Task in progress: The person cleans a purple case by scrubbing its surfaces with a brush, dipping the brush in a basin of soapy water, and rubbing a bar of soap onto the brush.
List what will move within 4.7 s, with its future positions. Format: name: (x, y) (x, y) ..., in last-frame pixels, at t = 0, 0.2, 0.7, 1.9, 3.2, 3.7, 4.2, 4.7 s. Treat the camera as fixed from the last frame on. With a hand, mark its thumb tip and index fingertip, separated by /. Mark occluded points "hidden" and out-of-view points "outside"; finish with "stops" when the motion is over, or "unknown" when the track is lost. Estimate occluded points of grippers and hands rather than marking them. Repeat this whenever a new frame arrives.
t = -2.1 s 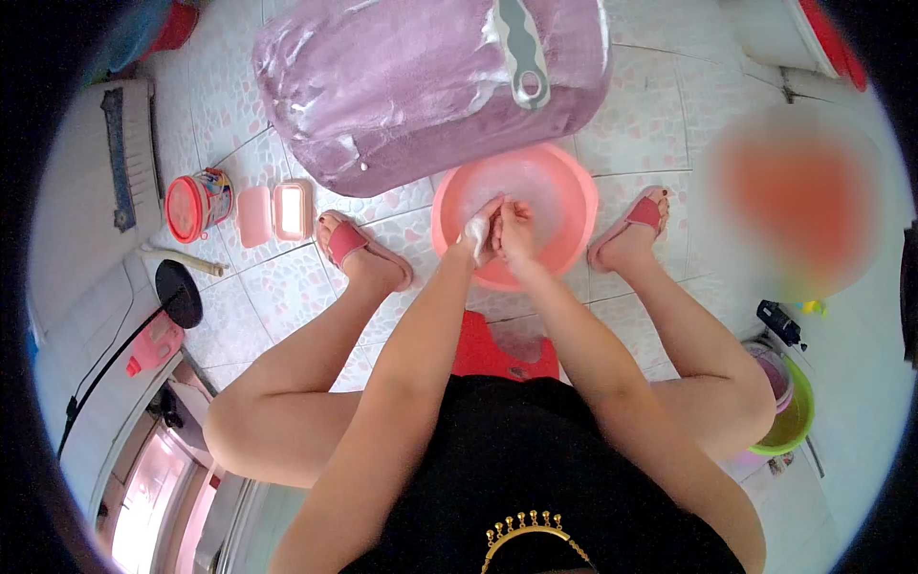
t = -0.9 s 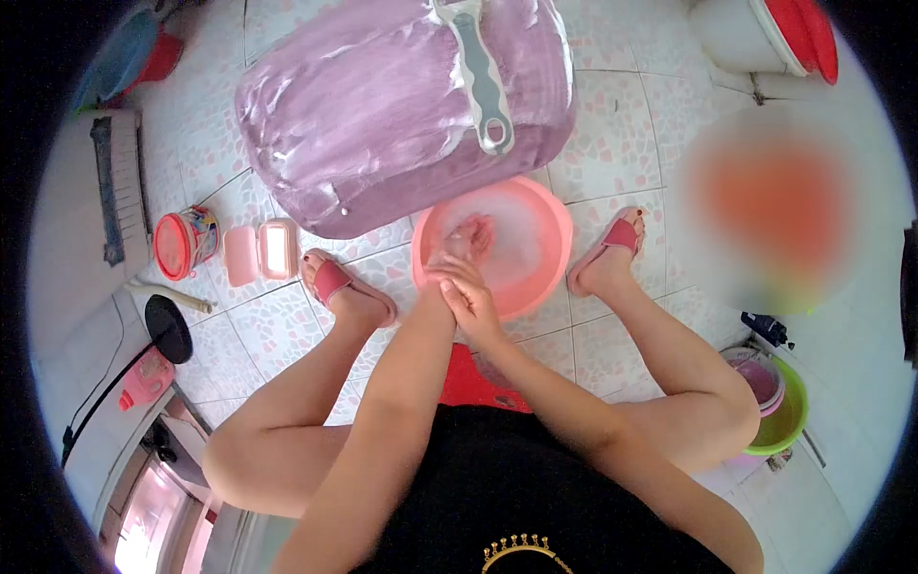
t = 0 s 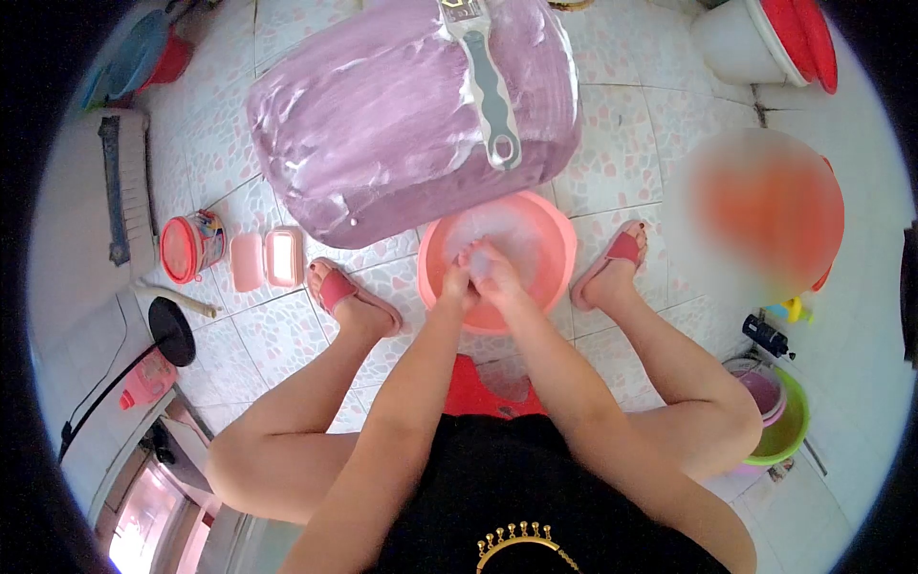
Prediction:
grey and white scrub brush: (485, 77) (485, 77) (467, 62) (566, 41) (584, 76) (552, 80) (458, 110) (361, 137)
left hand: (465, 249)/(479, 246) (440, 224)/(464, 209) (292, 177)/(271, 129) (399, 77)/(407, 23) (434, 182)/(481, 147) (342, 157)/(300, 114) (339, 164)/(294, 121) (363, 183)/(301, 121)
right hand: (486, 238)/(478, 241) (480, 213)/(464, 212) (452, 103)/(471, 64) (561, 65)/(550, 37) (596, 114)/(604, 90) (549, 105)/(579, 67) (473, 154)/(483, 103) (369, 185)/(386, 130)

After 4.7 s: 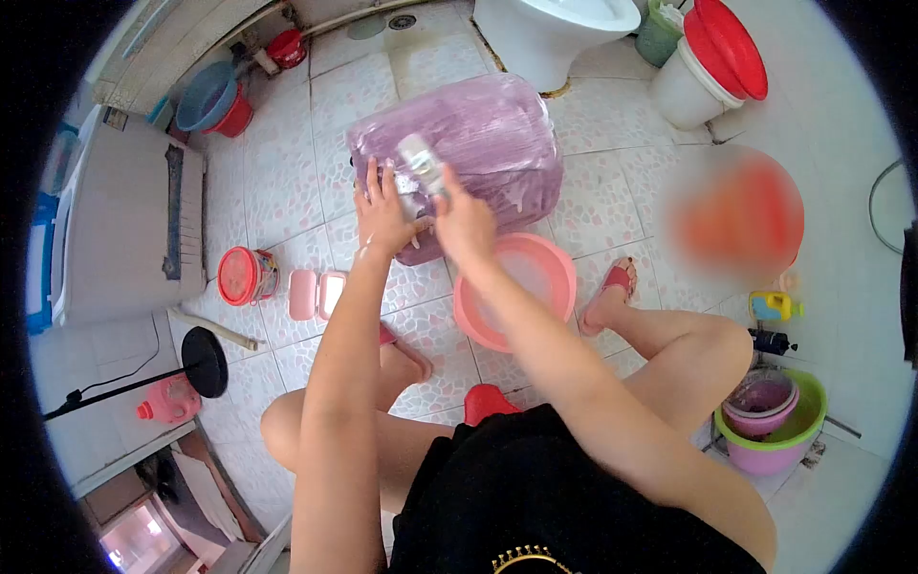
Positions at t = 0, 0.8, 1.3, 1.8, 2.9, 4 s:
grey and white scrub brush: (430, 177) (455, 175) (529, 148) (539, 147) (544, 109) (541, 119)
left hand: (427, 211)/(388, 165) (422, 221)/(389, 168) (436, 208)/(381, 164) (491, 175)/(473, 128) (526, 138)/(522, 106) (519, 128)/(508, 97)
right hand: (440, 200)/(449, 170) (458, 198)/(469, 168) (532, 168)/(540, 142) (539, 161)/(549, 138) (548, 118)/(559, 99) (543, 138)/(553, 116)

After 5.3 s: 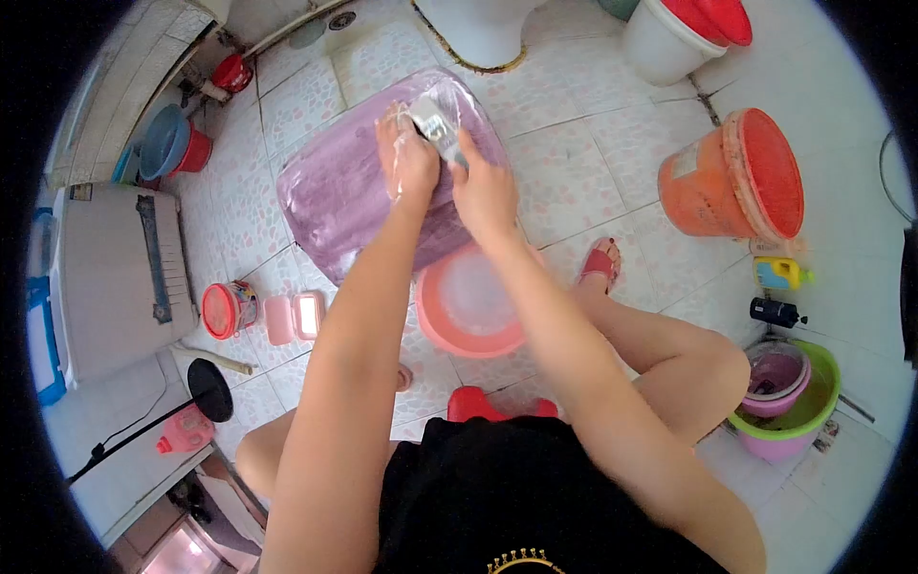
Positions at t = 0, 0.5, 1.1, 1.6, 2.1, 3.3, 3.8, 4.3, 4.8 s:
grey and white scrub brush: (446, 141) (469, 203) (373, 126) (394, 226) (337, 198) (338, 259) (291, 208) (311, 268) (271, 200)
left hand: (416, 134)/(401, 103) (324, 187)/(306, 165) (315, 202)/(295, 182) (293, 207)/(276, 209) (290, 212)/(292, 214) (294, 236)/(296, 221) (295, 243)/(301, 228) (297, 249)/(301, 239) (289, 254)/(300, 240)
right hand: (456, 169)/(464, 136) (481, 234)/(490, 197) (377, 139)/(385, 107) (410, 257)/(411, 216) (357, 219)/(349, 183) (358, 286)/(351, 249) (303, 222)/(295, 188) (335, 289)/(320, 253) (283, 211)/(274, 181)

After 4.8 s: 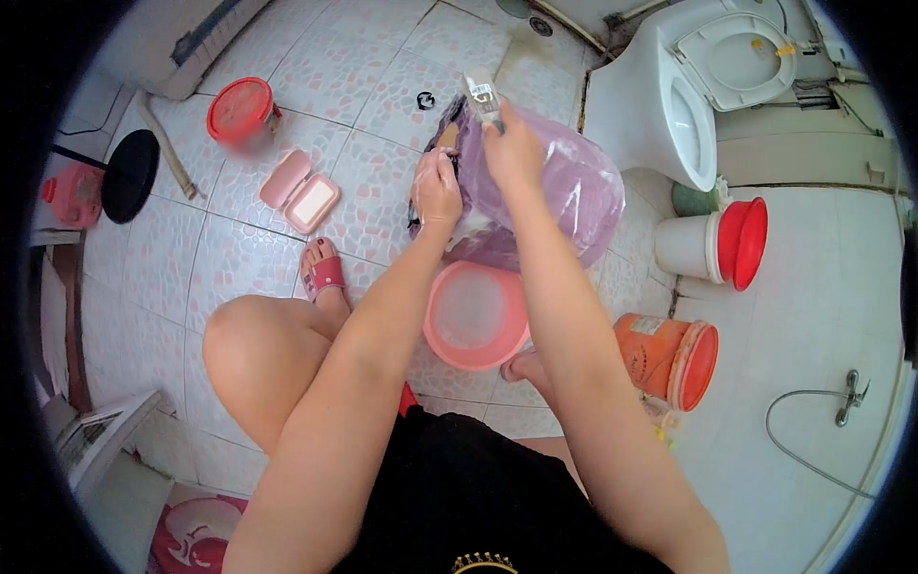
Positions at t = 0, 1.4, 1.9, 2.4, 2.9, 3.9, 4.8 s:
purple fabric suitcase: (524, 187) (524, 187) (524, 187) (527, 195) (507, 184) (522, 235) (533, 225)
grey and white scrub brush: (488, 108) (476, 186) (542, 250) (601, 264) (579, 263) (610, 265) (546, 342)
left hand: (442, 155)/(451, 153) (434, 151)/(445, 150) (446, 148)/(452, 151) (440, 162)/(437, 156) (414, 238)/(421, 216) (451, 224)/(439, 213) (513, 178)/(516, 140)
right hand: (489, 127)/(505, 102) (473, 214)/(496, 184) (544, 273)/(561, 246) (590, 279)/(609, 262) (568, 266)/(567, 259) (597, 279)/(596, 274) (539, 353)/(539, 352)

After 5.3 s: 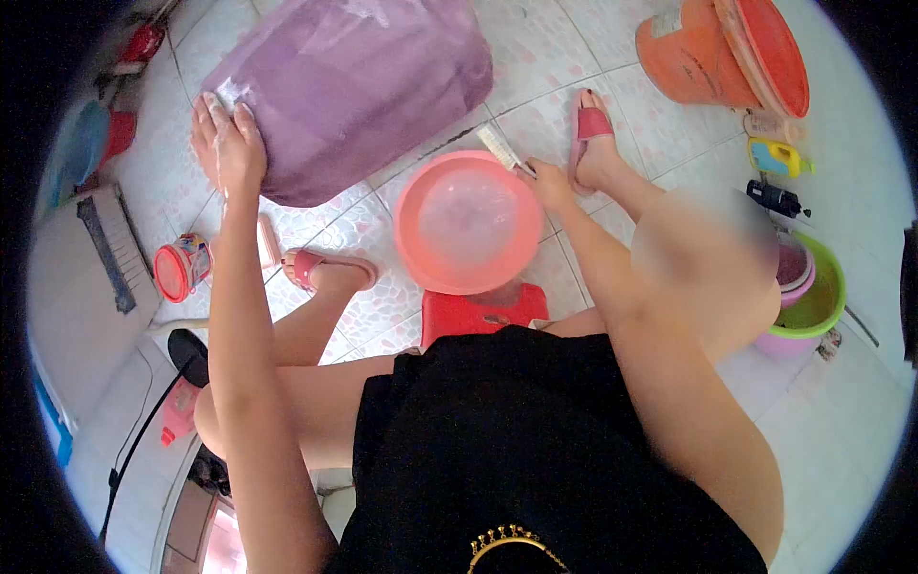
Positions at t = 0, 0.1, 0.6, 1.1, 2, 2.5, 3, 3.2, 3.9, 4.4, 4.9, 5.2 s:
grey and white scrub brush: (511, 158) (504, 149) (508, 148) outside (285, 54) (296, 37) (245, 164) (192, 121) (208, 159) (181, 97) (210, 176) (179, 98)
left hand: (240, 103)/(206, 92) (241, 104)/(205, 93) (328, 18)/outside (272, 90)/(250, 60) (232, 145)/(199, 138) (236, 154)/(213, 150) (241, 158)/(249, 156) (245, 160)/(246, 156) (247, 158)/(240, 153) (216, 162)/(227, 145) (233, 172)/(246, 154) (220, 179)/(230, 156)
right hand: (515, 172)/(526, 167) (508, 168)/(519, 163) (516, 167)/(527, 145) outside (307, 70)/(278, 51) (296, 70)/(290, 31) (271, 190)/(241, 165) (210, 138)/(191, 121) (238, 175)/(210, 158) (195, 105)/(182, 93) (239, 190)/(212, 174) (189, 102)/(182, 95)

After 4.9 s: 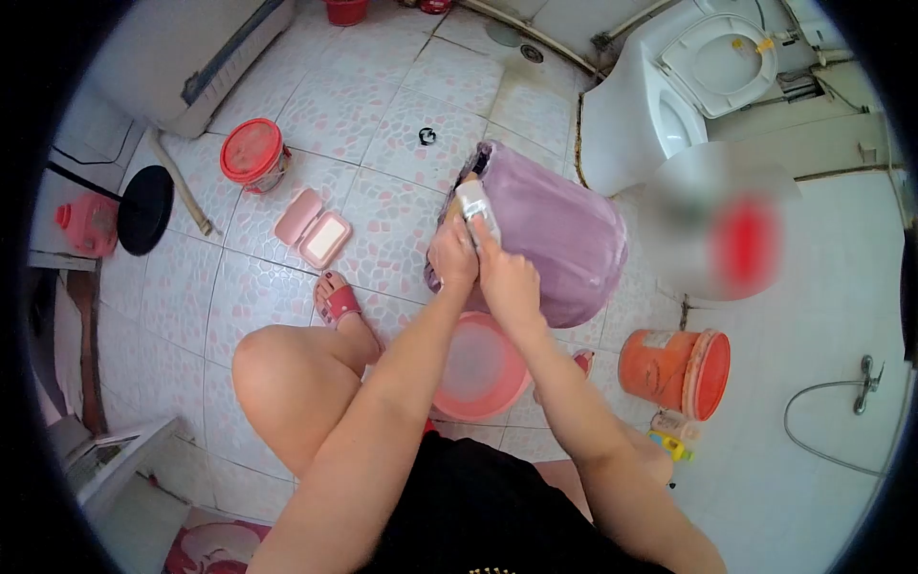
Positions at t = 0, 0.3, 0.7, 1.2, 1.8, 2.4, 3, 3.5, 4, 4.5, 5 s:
grey and white scrub brush: (480, 218) (503, 141) (498, 164) (475, 216) (494, 148) (497, 230) (509, 232) (558, 308) (546, 335) (492, 371) (504, 370)
left hand: (458, 219)/(463, 217) (458, 216)/(466, 209) (458, 219)/(464, 213) (456, 222)/(461, 224) (456, 218)/(463, 213) (458, 217)/(460, 213) (455, 221)/(458, 217) (470, 211)/(467, 201) (488, 271)/(504, 240) (457, 352)/(459, 339) (463, 343)/(469, 352)
right hand: (486, 253)/(482, 219) (508, 157)/(501, 139) (497, 181)/(494, 160) (482, 251)/(476, 219) (495, 162)/(492, 147) (501, 267)/(506, 232) (490, 264)/(512, 232) (567, 316)/(553, 299) (546, 359)/(551, 326) (491, 385)/(494, 360) (508, 386)/(508, 369)

